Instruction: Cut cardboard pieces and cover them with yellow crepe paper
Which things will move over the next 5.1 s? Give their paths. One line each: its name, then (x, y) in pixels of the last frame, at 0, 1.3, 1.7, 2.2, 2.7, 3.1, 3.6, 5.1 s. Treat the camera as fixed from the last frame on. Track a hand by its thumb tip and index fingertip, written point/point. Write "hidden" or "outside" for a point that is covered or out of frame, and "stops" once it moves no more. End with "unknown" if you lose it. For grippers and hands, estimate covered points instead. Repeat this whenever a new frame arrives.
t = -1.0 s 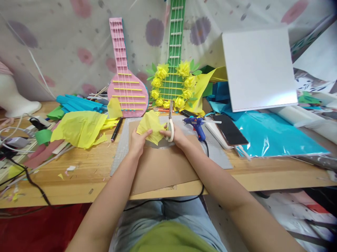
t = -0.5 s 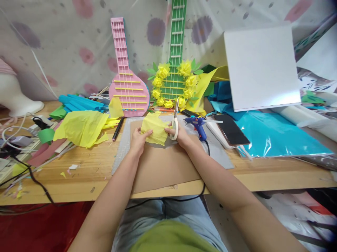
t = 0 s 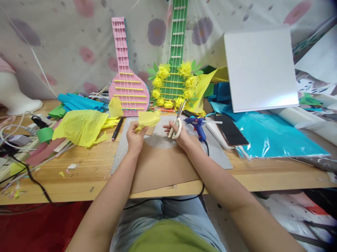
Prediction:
white-handled scissors: (177, 122) (162, 133) (162, 131) (166, 130) (163, 131) (163, 131) (163, 131) (173, 131)
small yellow crepe paper piece with cardboard cutout: (148, 120) (143, 121) (144, 122) (141, 121) (146, 123) (148, 125) (148, 125) (151, 129)
left hand: (150, 128)/(144, 125) (144, 123)/(141, 120) (147, 125)/(144, 121) (142, 124)/(139, 119) (150, 127)/(146, 122) (153, 128)/(147, 125) (153, 128)/(147, 126) (152, 131)/(149, 127)
right hand: (169, 121)/(170, 125) (156, 140)/(162, 135) (156, 136)/(162, 138) (160, 137)/(165, 135) (158, 136)/(163, 139) (158, 134)/(163, 138) (158, 135)/(165, 139) (170, 139)/(175, 139)

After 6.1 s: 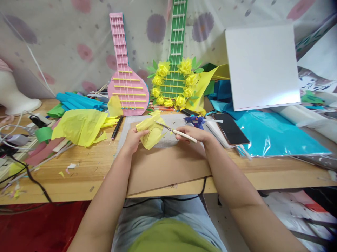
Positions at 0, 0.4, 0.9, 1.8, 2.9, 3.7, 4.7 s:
white-handled scissors: (176, 132) (177, 134) (177, 133) (177, 136) (177, 135) (170, 125) (170, 135)
small yellow crepe paper piece with cardboard cutout: (151, 131) (149, 132) (149, 132) (151, 136) (151, 135) (159, 138) (143, 124)
left hand: (150, 131)/(149, 127) (149, 131)/(147, 127) (149, 131)/(147, 126) (151, 134)/(150, 130) (149, 130)/(150, 129) (161, 132)/(160, 128) (141, 123)/(138, 121)
right hand: (174, 138)/(180, 139) (175, 141)/(181, 140) (175, 141)/(181, 140) (176, 143)/(181, 143) (176, 143)/(182, 142) (162, 136)/(167, 131) (167, 142)/(173, 141)

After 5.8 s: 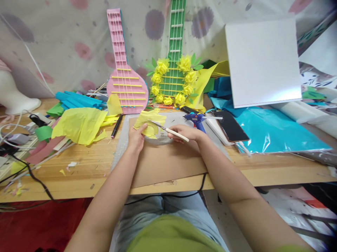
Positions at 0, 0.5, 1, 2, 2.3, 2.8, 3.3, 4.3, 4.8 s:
small yellow crepe paper piece with cardboard cutout: (150, 125) (150, 127) (151, 128) (151, 130) (151, 130) (151, 131) (153, 132) stops
left hand: (148, 124)/(144, 120) (149, 125)/(144, 120) (152, 127)/(145, 122) (152, 127)/(148, 123) (154, 128)/(146, 124) (154, 128)/(146, 124) (156, 130)/(147, 124) stops

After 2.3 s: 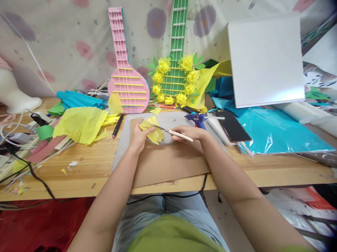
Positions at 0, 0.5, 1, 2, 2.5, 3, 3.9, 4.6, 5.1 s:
small yellow crepe paper piece with cardboard cutout: (153, 130) (152, 131) (154, 132) (154, 133) (154, 133) (155, 133) (152, 133) (158, 135) (158, 137)
left hand: (155, 127)/(147, 123) (155, 128)/(147, 123) (158, 130)/(148, 124) (158, 131)/(149, 123) (158, 130)/(149, 123) (158, 130)/(150, 122) (153, 126)/(149, 124) (158, 128)/(156, 128) (157, 128)/(155, 130)

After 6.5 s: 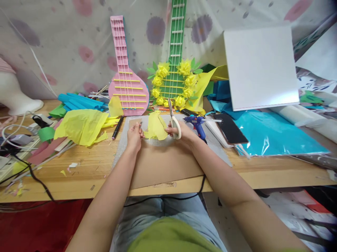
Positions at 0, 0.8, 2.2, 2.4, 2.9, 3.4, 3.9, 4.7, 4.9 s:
white-handled scissors: (173, 120) (176, 119) (176, 121) (174, 120) (179, 120) (168, 127) (168, 133) stops
small yellow crepe paper piece with cardboard cutout: (157, 127) (160, 129) (155, 126) (154, 126) (157, 123) (137, 122) stops
left hand: (140, 120)/(140, 127) (160, 137)/(158, 134) (162, 134)/(149, 123) (160, 131)/(148, 122) (160, 130)/(154, 126) (145, 124)/(145, 123) stops
right hand: (165, 131)/(169, 127) (164, 124)/(171, 123) (162, 125)/(170, 124) (160, 126)/(168, 124) (166, 123)/(173, 122) (162, 132)/(170, 130) (164, 141)/(169, 140) (166, 140)/(174, 141) (166, 140)/(173, 140)

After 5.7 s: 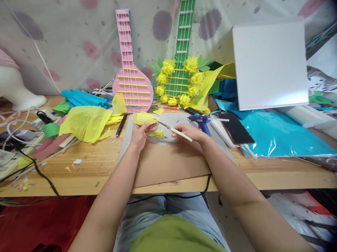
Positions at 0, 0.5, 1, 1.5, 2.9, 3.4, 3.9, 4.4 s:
white-handled scissors: (173, 130) (161, 128) (154, 126) (150, 124) (164, 123) (178, 117) (178, 117) (169, 122)
small yellow crepe paper piece with cardboard cutout: (144, 119) (144, 121) (144, 120) (139, 119) (149, 122) (153, 125) (155, 124) (145, 117)
left hand: (151, 123)/(150, 119) (148, 122)/(151, 122) (150, 121)/(153, 122) (145, 121)/(151, 121) (152, 126)/(150, 125) (155, 128)/(151, 124) (156, 127)/(153, 122) (150, 122)/(147, 122)
right hand: (171, 137)/(177, 137) (158, 133)/(164, 131) (153, 130)/(159, 127) (150, 129)/(157, 125) (159, 125)/(163, 131) (166, 122)/(171, 121) (166, 123)/(172, 122) (162, 126)/(168, 127)

